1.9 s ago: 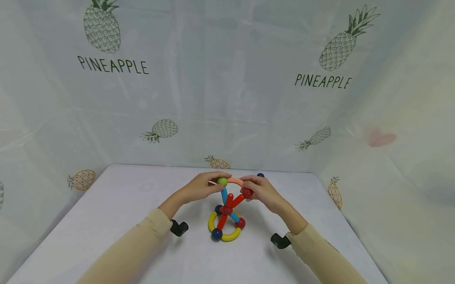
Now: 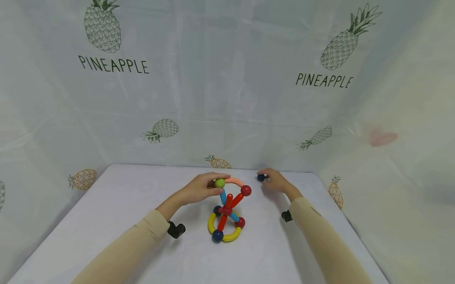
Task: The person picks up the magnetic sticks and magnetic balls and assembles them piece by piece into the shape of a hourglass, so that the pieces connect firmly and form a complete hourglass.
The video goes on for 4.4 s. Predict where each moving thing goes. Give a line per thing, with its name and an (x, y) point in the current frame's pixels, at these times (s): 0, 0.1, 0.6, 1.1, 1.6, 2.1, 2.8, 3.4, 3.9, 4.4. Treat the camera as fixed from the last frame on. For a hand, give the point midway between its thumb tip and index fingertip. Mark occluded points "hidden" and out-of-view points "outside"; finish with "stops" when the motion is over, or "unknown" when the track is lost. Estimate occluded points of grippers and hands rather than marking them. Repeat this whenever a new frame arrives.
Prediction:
dark blue magnetic ball: (261, 177) (261, 180) (262, 182) (254, 179) (233, 189) (231, 191) stops
right hand: (263, 180) (262, 182) (262, 184) (256, 182) (234, 193) (231, 195) (239, 185) stops

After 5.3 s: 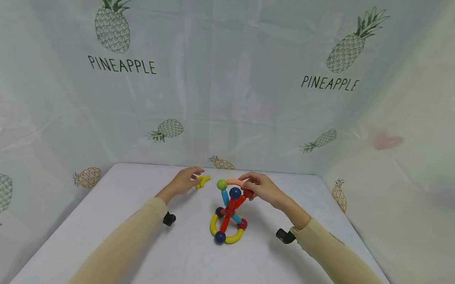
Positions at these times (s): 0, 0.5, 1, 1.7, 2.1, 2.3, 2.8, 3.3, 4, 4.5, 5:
dark blue magnetic ball: (235, 193) (235, 193) (235, 193) (235, 193) (235, 193) (235, 193) (235, 193) (224, 198) (213, 201) stops
yellow curved magnetic stick: (198, 182) (198, 182) (192, 185) (202, 183) (212, 178) (216, 178) (222, 181) (215, 183) (212, 186) (213, 188) (218, 187)
left hand: (201, 177) (198, 182) (189, 188) (203, 181) (213, 176) (218, 175) (223, 179) (217, 183) (216, 185) (217, 187) (222, 186)

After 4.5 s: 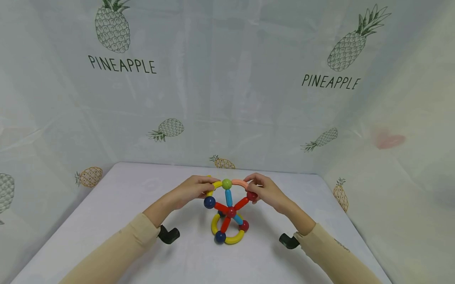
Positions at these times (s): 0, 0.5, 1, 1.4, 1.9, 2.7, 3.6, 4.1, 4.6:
dark blue magnetic ball: (209, 202) (211, 202) (212, 200) (215, 198) (216, 197) (220, 194) stops
yellow curved magnetic stick: (213, 187) (218, 187) (221, 186) (226, 186) (228, 185) (232, 187) stops
left hand: (217, 187) (222, 186) (221, 187) (224, 187) (225, 189) (227, 192) (224, 187) (205, 179) (204, 177)

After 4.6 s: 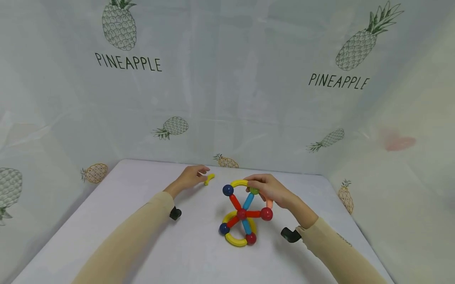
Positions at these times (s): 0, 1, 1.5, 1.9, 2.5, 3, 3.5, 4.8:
yellow curved magnetic stick: (208, 178) (206, 181) (210, 180) (216, 189) (220, 196) (222, 202) (227, 203) (230, 205)
left hand: (208, 176) (203, 185) (211, 180) (217, 188) (224, 191) (227, 188) (229, 188) (229, 191)

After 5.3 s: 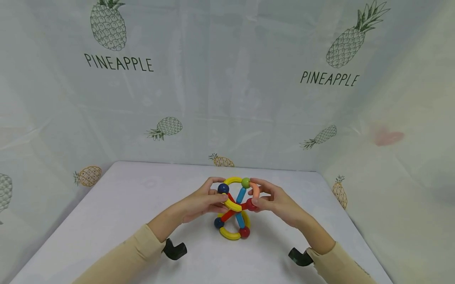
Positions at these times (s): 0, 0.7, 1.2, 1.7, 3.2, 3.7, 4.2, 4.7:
left hand: (226, 190) (229, 190) (228, 186) (232, 185) (225, 180) stops
right hand: (252, 192) (251, 192) (251, 192) (252, 192) (249, 182) stops

